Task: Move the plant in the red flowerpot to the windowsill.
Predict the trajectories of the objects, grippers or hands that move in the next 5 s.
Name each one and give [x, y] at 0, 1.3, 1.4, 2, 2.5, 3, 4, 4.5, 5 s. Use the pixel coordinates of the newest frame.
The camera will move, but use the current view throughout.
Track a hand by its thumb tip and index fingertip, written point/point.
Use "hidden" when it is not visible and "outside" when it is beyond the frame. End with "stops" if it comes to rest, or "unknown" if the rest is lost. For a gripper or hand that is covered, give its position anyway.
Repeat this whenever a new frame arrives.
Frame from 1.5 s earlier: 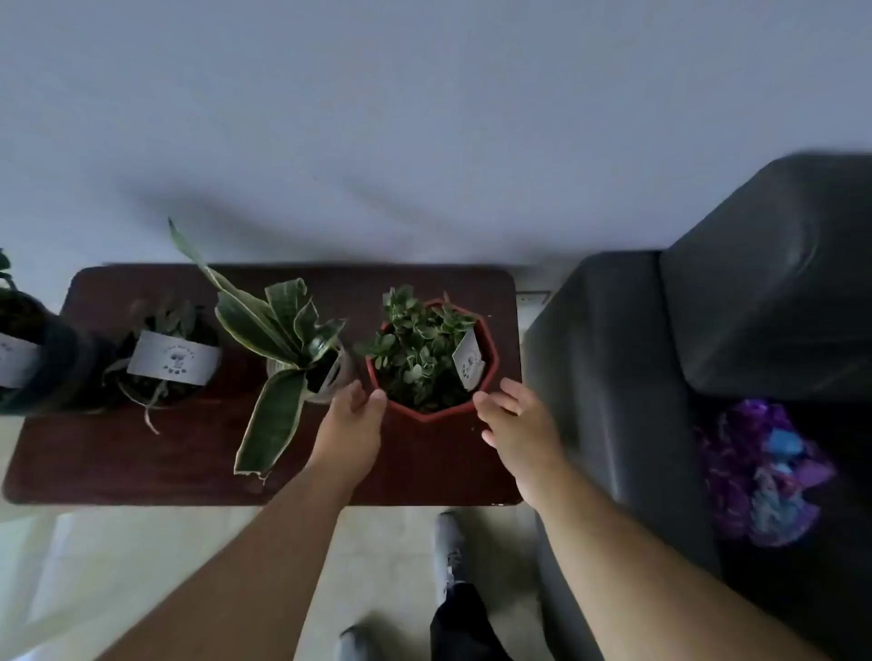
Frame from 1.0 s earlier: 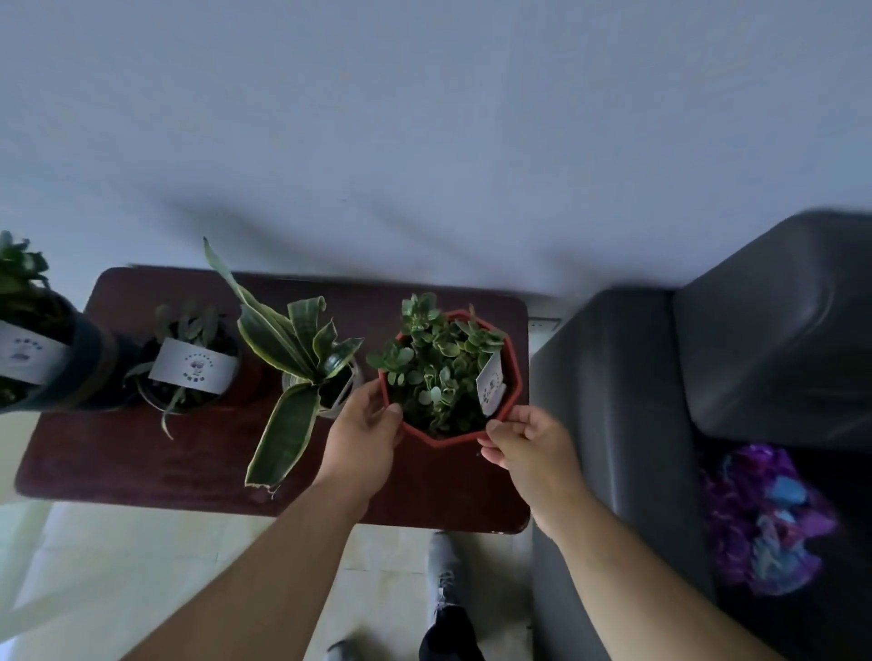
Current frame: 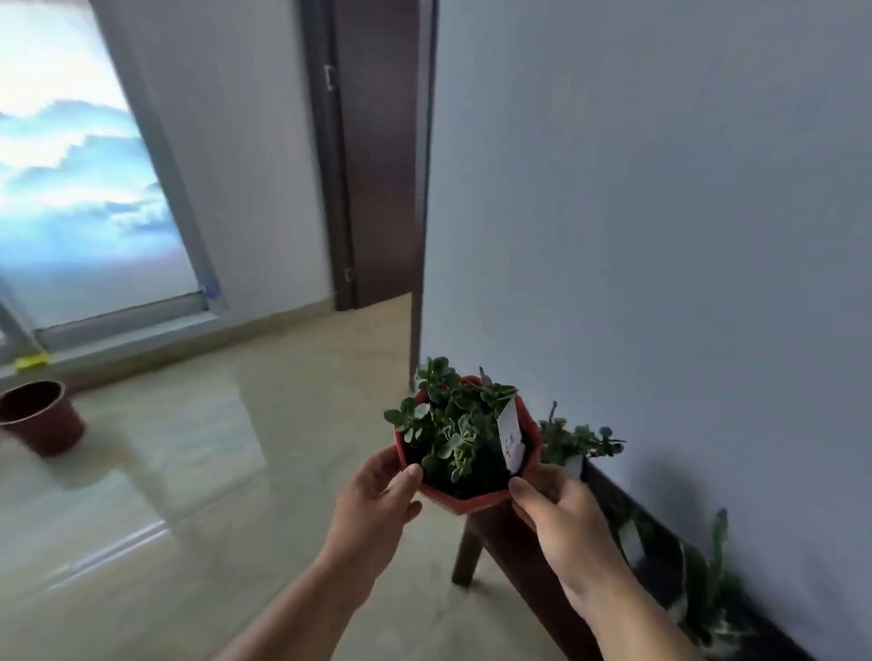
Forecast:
leafy plant in red octagonal pot: [466, 442] [48, 281] [34, 271] [39, 223] [11, 222] [7, 262] [55, 334] [55, 334] [1, 259]
left hand: [417, 469]/[420, 451] [14, 297]/[13, 291] [4, 290]/[2, 283] [12, 233]/[10, 232] outside outside [45, 344]/[40, 345] [44, 341]/[38, 344] [0, 258]/outside
right hand: [506, 483]/[509, 479] [89, 287]/[97, 287] [76, 279]/[86, 280] [68, 229]/[75, 230] [37, 224]/[43, 225] [31, 262]/[34, 261] [72, 330]/[75, 330] [72, 330]/[80, 333] [21, 247]/[33, 252]

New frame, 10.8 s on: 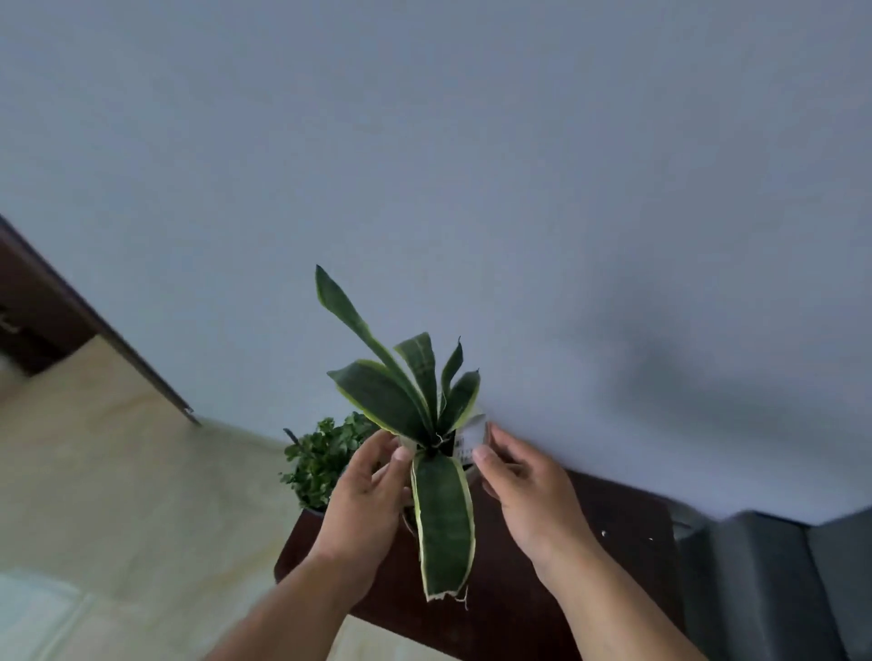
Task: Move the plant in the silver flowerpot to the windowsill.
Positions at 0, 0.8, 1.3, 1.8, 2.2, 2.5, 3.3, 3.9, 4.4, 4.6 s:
snake plant in silver pot: [440, 450] outside outside outside outside outside outside outside outside outside
left hand: [408, 447]/[413, 426] outside outside outside outside outside outside outside outside outside
right hand: [469, 449]/[467, 431] outside outside outside outside outside outside outside outside outside

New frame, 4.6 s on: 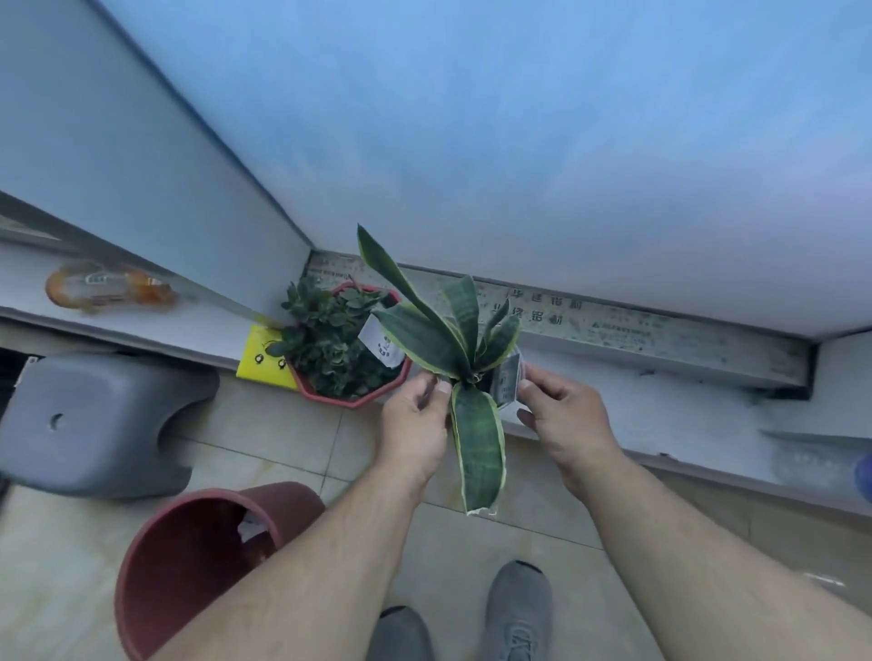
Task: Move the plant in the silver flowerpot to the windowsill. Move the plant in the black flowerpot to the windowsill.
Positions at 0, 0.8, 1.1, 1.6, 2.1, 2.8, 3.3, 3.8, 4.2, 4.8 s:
right hand: [512, 378]/[501, 363] [526, 376]/[516, 361] [535, 382]/[537, 364] unknown

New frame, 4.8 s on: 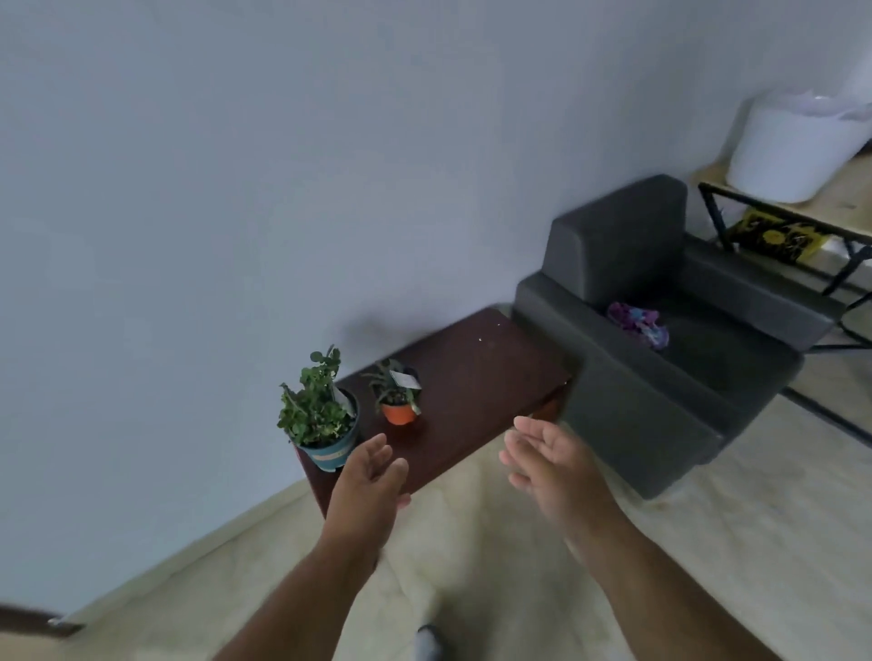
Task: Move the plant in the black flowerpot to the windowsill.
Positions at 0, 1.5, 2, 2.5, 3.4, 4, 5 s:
small cactus in black-rimmed orange pot: [398, 399] [400, 391] [402, 329] [294, 271] hidden hidden hidden
left hand: [403, 463]/[383, 434] [393, 402]/[378, 410] [389, 346]/[384, 343] [281, 298]/[273, 299] unknown
right hand: [510, 438]/[513, 422] [418, 371]/[414, 373] [421, 309]/[415, 310] [324, 239]/[317, 242] outside unknown

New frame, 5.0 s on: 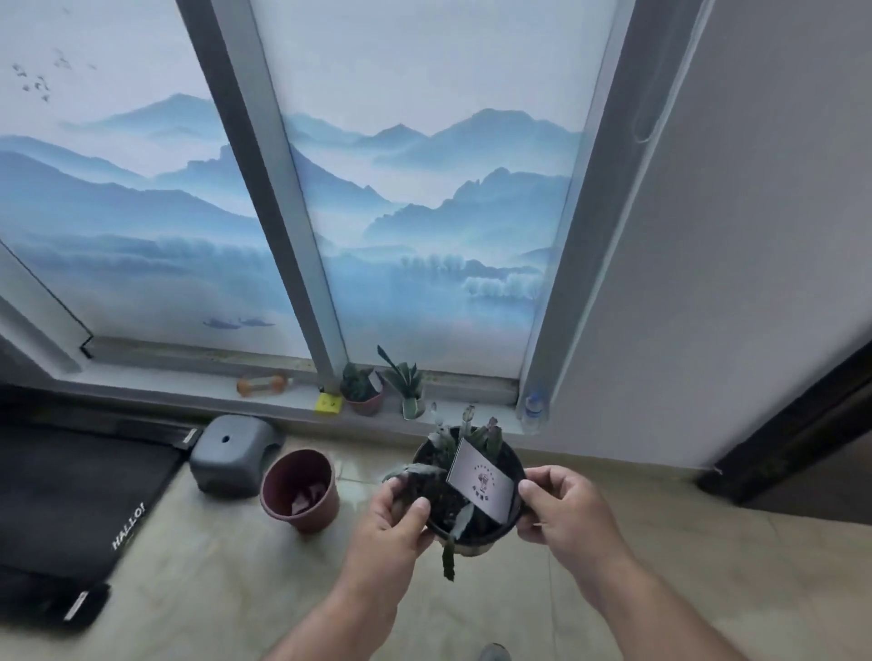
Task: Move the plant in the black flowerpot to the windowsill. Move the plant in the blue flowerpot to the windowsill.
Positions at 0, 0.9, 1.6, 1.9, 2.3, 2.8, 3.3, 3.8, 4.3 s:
small cactus in black-rimmed orange pot: [467, 487] [451, 338] [453, 390] [454, 396] [452, 394] [450, 382] [450, 382] hidden hidden
left hand: [425, 510]/[431, 484] [429, 346]/[430, 334] [437, 399]/[441, 389] [439, 404]/[441, 397] [436, 405]/[441, 394] [437, 394]/[429, 389] [442, 291]/[439, 284] [545, 277]/[560, 264] outside
right hand: [522, 487]/[511, 488] [480, 349]/[476, 348] [473, 397]/[470, 397] [471, 403]/[469, 403] [469, 402]/[468, 401] [469, 392]/[473, 396] [482, 298]/[487, 303] [584, 299]/[601, 311] outside

